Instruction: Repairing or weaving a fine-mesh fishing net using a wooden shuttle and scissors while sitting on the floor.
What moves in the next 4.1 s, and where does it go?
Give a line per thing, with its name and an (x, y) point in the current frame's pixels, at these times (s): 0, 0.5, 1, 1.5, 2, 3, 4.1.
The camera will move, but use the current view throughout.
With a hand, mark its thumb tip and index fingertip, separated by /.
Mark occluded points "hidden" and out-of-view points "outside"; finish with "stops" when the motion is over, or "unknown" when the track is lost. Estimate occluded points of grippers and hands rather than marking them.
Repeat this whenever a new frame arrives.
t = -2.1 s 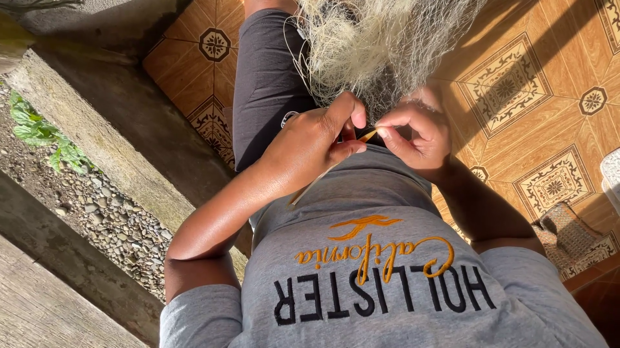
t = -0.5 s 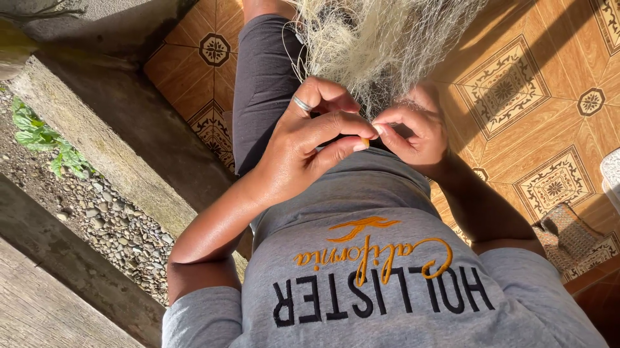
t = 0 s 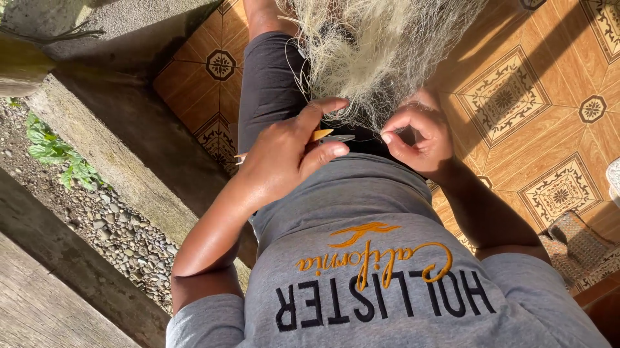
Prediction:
wooden netting shuttle: (286, 145) (302, 146) (295, 148) (286, 152) (295, 161) (292, 141) (293, 147)
pale fine-mesh fishing net: (378, 55) (377, 56) (375, 57) (376, 61) (374, 63) (368, 65) (368, 67)
left hand: (345, 148)/(339, 103) (332, 151)/(314, 166) (342, 141)/(354, 118) (342, 151)/(321, 153) (348, 167)/(339, 171) (340, 133)/(316, 152) (344, 138)/(316, 159)
right hand: (386, 136)/(388, 134) (394, 129)/(395, 133) (386, 135)/(387, 137) (384, 140)/(386, 139) (374, 140)/(371, 125) (379, 146)/(369, 147) (376, 144)/(370, 146)

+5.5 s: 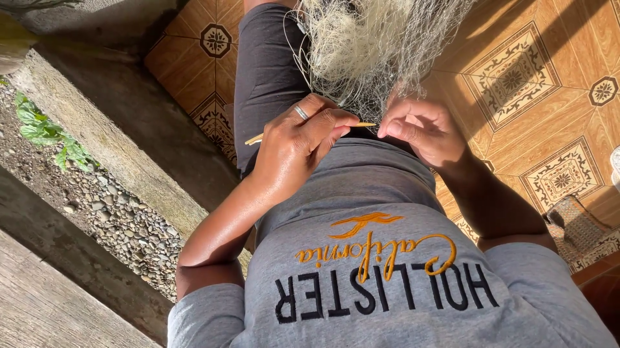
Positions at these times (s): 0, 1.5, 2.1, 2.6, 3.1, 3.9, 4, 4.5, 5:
wooden netting shuttle: (312, 130) (324, 134) (351, 126) (399, 218) (335, 193) (303, 144) (306, 148) (328, 139) (315, 149)
left hand: (346, 128)/(353, 121) (362, 140)/(372, 129) (389, 151)/(394, 138) (405, 264)/(404, 273) (336, 198)/(348, 191) (281, 166)/(258, 151) (296, 174)/(268, 163) (357, 141)/(364, 128) (338, 152)/(344, 131)
right hand: (389, 129)/(387, 133) (384, 133)/(383, 134) (378, 136)/(379, 133) (388, 115)/(384, 110) (398, 112)/(385, 118) (399, 131)/(396, 138) (401, 131)/(394, 139) (405, 132)/(397, 138) (407, 130)/(398, 134)

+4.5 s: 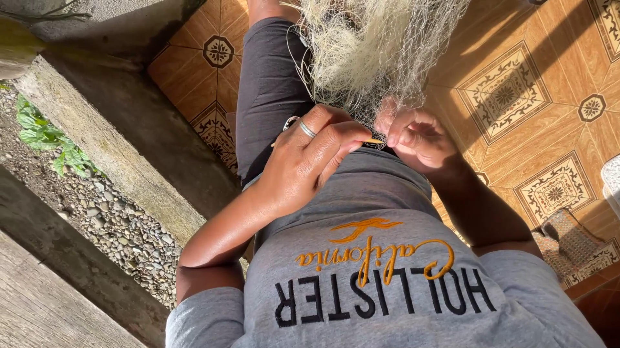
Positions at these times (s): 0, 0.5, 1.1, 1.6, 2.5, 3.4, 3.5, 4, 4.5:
wooden netting shuttle: (331, 141) (318, 151) (315, 148) (302, 148) (325, 147) (343, 161) (343, 164) (283, 177) (265, 151)
pale fine-mesh fishing net: (374, 56) (378, 56) (372, 59) (370, 60) (377, 58) (374, 57) (373, 57) (365, 39) (348, 28)
left hand: (359, 144)/(366, 131) (340, 154)/(346, 134) (355, 148)/(352, 148) (358, 148)/(353, 119) (357, 157)/(375, 145) (359, 178)/(365, 164) (358, 179)/(370, 163) (274, 207)/(282, 202) (323, 151)/(310, 127)
right hand: (404, 137)/(396, 143) (406, 135)/(397, 139) (401, 151)/(396, 155) (400, 144)/(391, 152) (412, 142)/(411, 153) (389, 135)/(382, 138) (386, 132)/(381, 126) (384, 118)/(375, 122) (381, 112)/(375, 117)

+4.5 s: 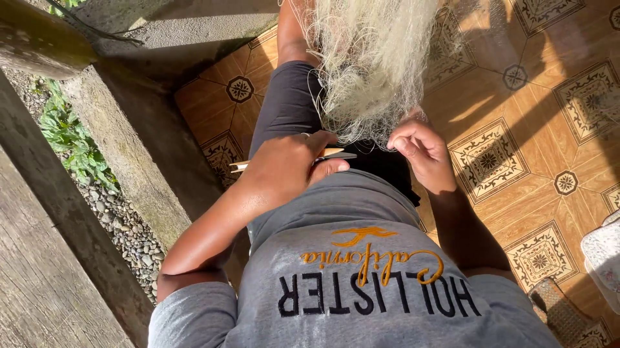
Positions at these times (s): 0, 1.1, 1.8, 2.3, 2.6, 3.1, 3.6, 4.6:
wooden netting shuttle: (288, 159) (287, 153) (279, 125) (271, 121) (269, 123) (274, 150) (285, 171) (319, 182)
pale fine-mesh fishing net: (373, 68) (390, 71) (388, 73) (384, 78) (381, 78) (396, 75) (382, 64) (382, 64)
left hand: (341, 164)/(330, 144) (300, 149)/(300, 178) (272, 106)/(286, 138) (257, 97)/(265, 131) (260, 98)/(265, 132) (302, 137)/(282, 170) (319, 163)/(296, 180) (358, 193)/(345, 192)
right hand: (393, 141)/(387, 146) (392, 145)/(384, 150) (389, 153)/(377, 163) (386, 149)/(376, 151) (384, 148)/(377, 150) (388, 137)/(383, 137) (403, 126)/(404, 106) (414, 130)/(402, 129)

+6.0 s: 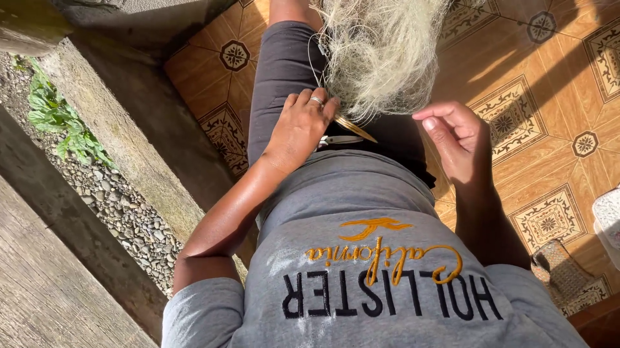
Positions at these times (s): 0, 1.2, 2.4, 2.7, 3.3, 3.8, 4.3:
small metal scissors: (327, 140) (372, 158) (389, 102) (385, 102) (380, 103) (345, 141) (355, 142)
left hand: (326, 112)/(331, 106) (366, 173)/(367, 179) (372, 115)/(384, 90) (371, 112)/(380, 89) (382, 121)/(376, 90) (342, 145)/(339, 123) (349, 144)/(351, 123)
right hand: (426, 119)/(414, 116) (443, 138)/(434, 136) (422, 127)/(424, 107) (406, 135)/(405, 109) (395, 140)/(393, 137) (385, 142)/(383, 136) (376, 144)/(379, 137)

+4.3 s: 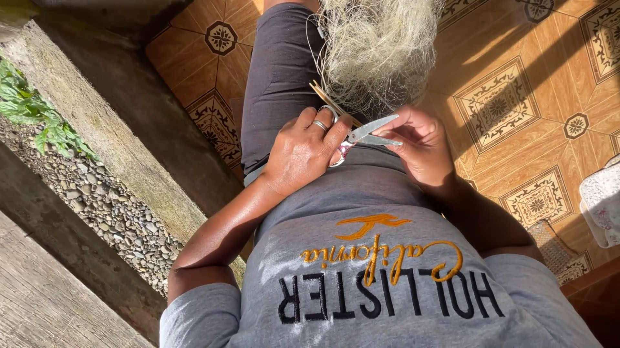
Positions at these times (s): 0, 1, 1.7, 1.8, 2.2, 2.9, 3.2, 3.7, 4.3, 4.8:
small metal scissors: (354, 137) (354, 138) (355, 142) (358, 142) (358, 140) (358, 138) (359, 138) (359, 140) (317, 138) (327, 133)
left hand: (345, 138)/(348, 116) (350, 141)/(349, 123) (350, 140)/(351, 120) (348, 141)/(352, 121) (347, 134)/(351, 119) (347, 129)/(352, 118) (348, 128)/(352, 119) (351, 135)/(354, 124) (297, 133)/(305, 133) (329, 105)/(338, 107)
right hand: (373, 137)/(376, 130) (375, 136)/(380, 131) (372, 142)/(376, 139) (375, 141)/(379, 139) (377, 139)/(382, 137) (382, 141)/(388, 135) (382, 143)/(388, 134) (381, 142)/(387, 136) (423, 96)/(422, 93) (421, 118)/(416, 118)

